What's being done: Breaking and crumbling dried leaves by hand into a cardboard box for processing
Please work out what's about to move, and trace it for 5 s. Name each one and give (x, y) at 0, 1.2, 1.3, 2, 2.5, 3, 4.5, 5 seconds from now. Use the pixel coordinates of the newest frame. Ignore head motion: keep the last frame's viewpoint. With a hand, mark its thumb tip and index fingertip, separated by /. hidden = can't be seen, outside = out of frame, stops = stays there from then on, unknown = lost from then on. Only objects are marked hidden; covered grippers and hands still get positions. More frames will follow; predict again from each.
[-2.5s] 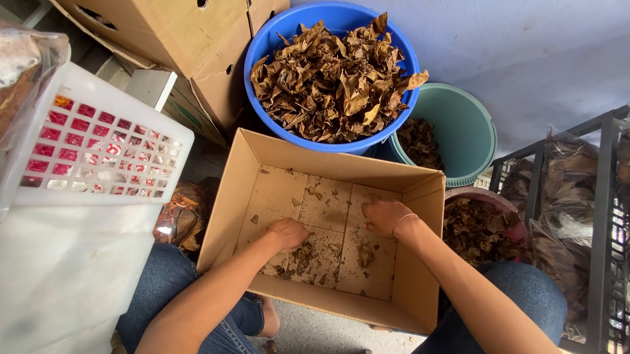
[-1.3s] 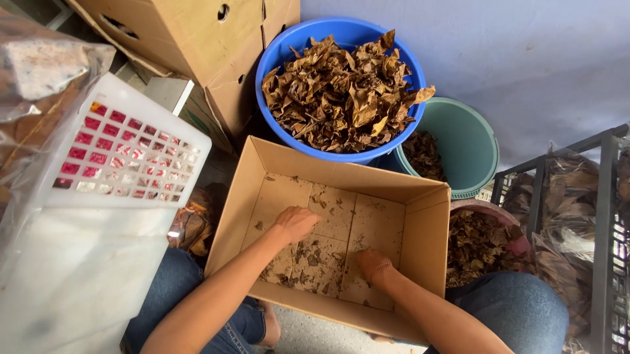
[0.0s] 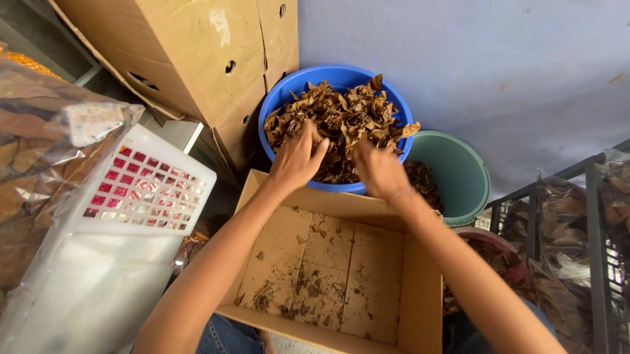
first handful of dried brown leaves: hidden hidden hidden hidden hidden hidden (483, 253) (355, 261)
left hand: (325, 140)/(315, 141) (283, 304)/(285, 296) (281, 314)/(287, 303) (307, 274)/(299, 269) (308, 260)/(300, 264) (304, 264)/(299, 262) (297, 265)/(291, 265) (288, 264)/(286, 265)
right hand: (352, 160)/(358, 156) (352, 259)/(355, 251) (354, 260)/(357, 250) (364, 252)/(371, 251) (463, 239)/(463, 248) (445, 270)/(442, 263) (484, 267)/(488, 248) (348, 271)/(349, 251)

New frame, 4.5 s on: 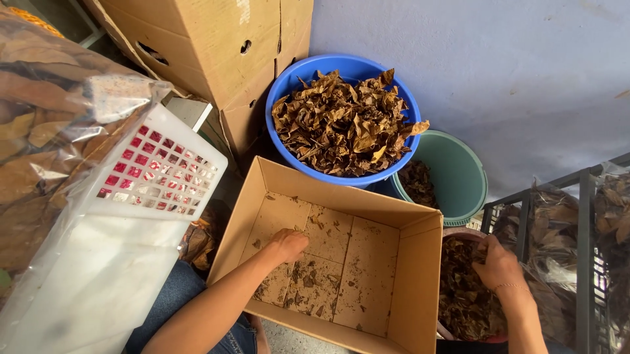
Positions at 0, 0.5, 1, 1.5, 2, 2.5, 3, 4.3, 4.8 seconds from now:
first handful of dried brown leaves: (479, 253) (356, 254) (328, 257) (333, 253) (341, 246) (341, 259) (342, 234) hidden hidden
left hand: (295, 253)/(290, 253) (287, 252)/(285, 253) (280, 249)/(312, 235) (302, 276)/(303, 273) (313, 229)/(307, 232) (312, 220)/(319, 205) (306, 228)/(314, 222) (340, 113)/(329, 94) (300, 208)/(299, 196)
right hand: (480, 267)/(485, 248) (348, 263)/(350, 243) (345, 280)/(334, 240) (357, 255)/(355, 240) (354, 252)/(351, 240) (351, 254)/(345, 247) (348, 236)/(345, 220) (375, 98)/(377, 114) (353, 205)/(361, 205)

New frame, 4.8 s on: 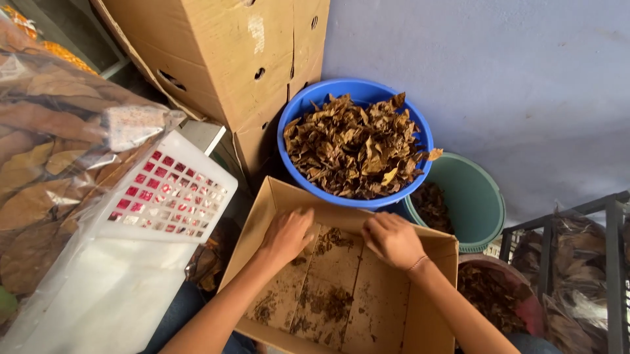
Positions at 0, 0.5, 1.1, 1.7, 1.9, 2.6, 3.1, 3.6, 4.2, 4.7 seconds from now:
left hand: (311, 233)/(311, 221) (290, 264)/(292, 265) (327, 304)/(333, 298) (313, 271)/(330, 252) (339, 277)/(328, 262) (336, 245)/(338, 228) (346, 192)/(341, 204) (344, 148)/(350, 127) (292, 273)/(293, 276) (304, 310)/(306, 302)
right hand: (365, 231)/(372, 232) (351, 257)/(341, 240) (358, 274)/(359, 244) (347, 266)/(361, 269) (357, 264)/(365, 260) (359, 244)/(347, 239) (384, 203)/(384, 206) (395, 143)/(403, 111) (375, 287)/(381, 276) (327, 321)/(330, 287)

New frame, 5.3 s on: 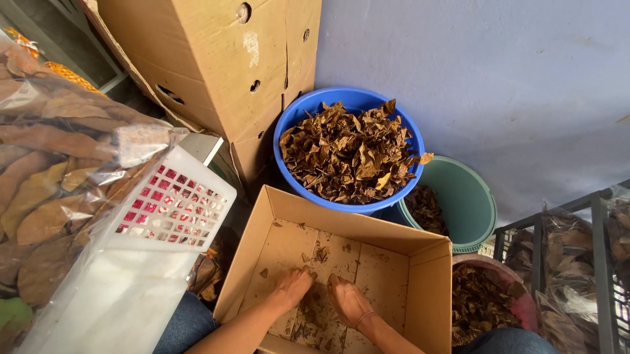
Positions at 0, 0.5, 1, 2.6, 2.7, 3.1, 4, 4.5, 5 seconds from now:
second handful of dried brown leaves: hidden hidden hidden hidden hidden (460, 293) (363, 312) (332, 299) (335, 298)
left hand: (308, 276)/(307, 283) (335, 207)/(326, 226) (319, 191)/(313, 169) (302, 281)/(293, 275) (302, 281)/(291, 277) (301, 280)/(291, 278) (300, 283)/(298, 281) (302, 299)/(310, 274) (292, 288)/(286, 291)
right hand: (329, 278)/(335, 307) (355, 196)/(353, 201) (404, 198)/(412, 178) unknown

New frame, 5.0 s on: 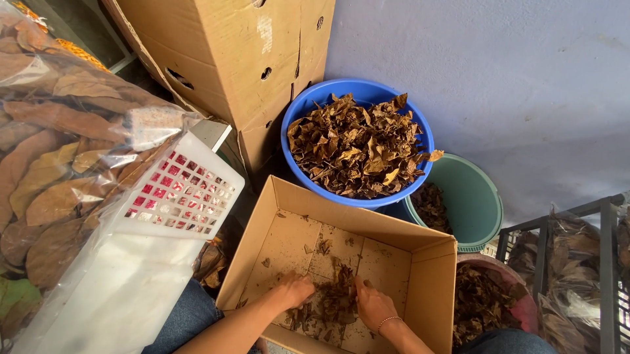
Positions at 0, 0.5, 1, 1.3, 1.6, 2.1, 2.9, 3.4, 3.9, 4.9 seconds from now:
second handful of dried brown leaves: (337, 296) (336, 298) (337, 291) (336, 292) (336, 291) (335, 291) (360, 248) (382, 188) hidden hidden
left hand: (294, 284)/(289, 287) (304, 310)/(302, 312) (324, 267)/(317, 272) (318, 262)/(322, 263) (315, 261)/(316, 267) (324, 263)/(316, 262) (331, 241)/(336, 237) (341, 188)/(345, 185) (344, 179)/(355, 159) (315, 278)/(307, 276)
right hand: (361, 298)/(359, 280) (361, 306)/(365, 284) (348, 304)/(347, 286) (338, 322)/(332, 300) (343, 316)/(334, 302) (336, 321)/(334, 301) (349, 238)/(359, 245) (373, 187)/(374, 193) (388, 176)/(396, 166) (359, 275)/(357, 258)

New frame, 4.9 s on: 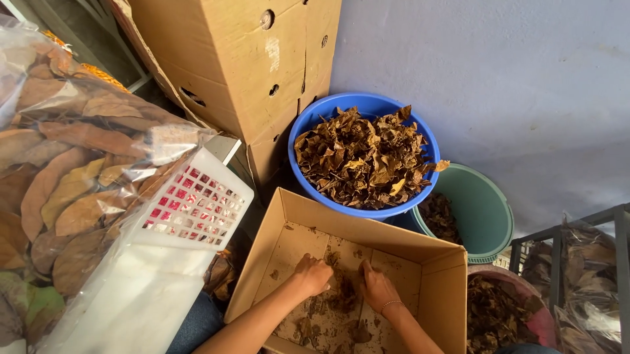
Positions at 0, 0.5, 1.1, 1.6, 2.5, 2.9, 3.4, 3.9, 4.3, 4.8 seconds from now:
left hand: (323, 288)/(314, 286) (324, 292)/(313, 283) (315, 309)/(333, 312) (314, 280)/(311, 268) (361, 174)/(348, 170) (344, 194)/(338, 153) (313, 281)/(309, 262) (303, 314)/(303, 316) (308, 312)/(304, 312) (337, 261)/(326, 270)
right hand: (366, 285)/(364, 267) (340, 281)/(347, 266) (357, 258)/(361, 251) (355, 275)/(355, 266) (384, 157)/(387, 161) (382, 193)/(386, 186) (354, 298)/(346, 271) (351, 292)/(353, 274) (352, 292)/(353, 278) (361, 267)/(369, 281)

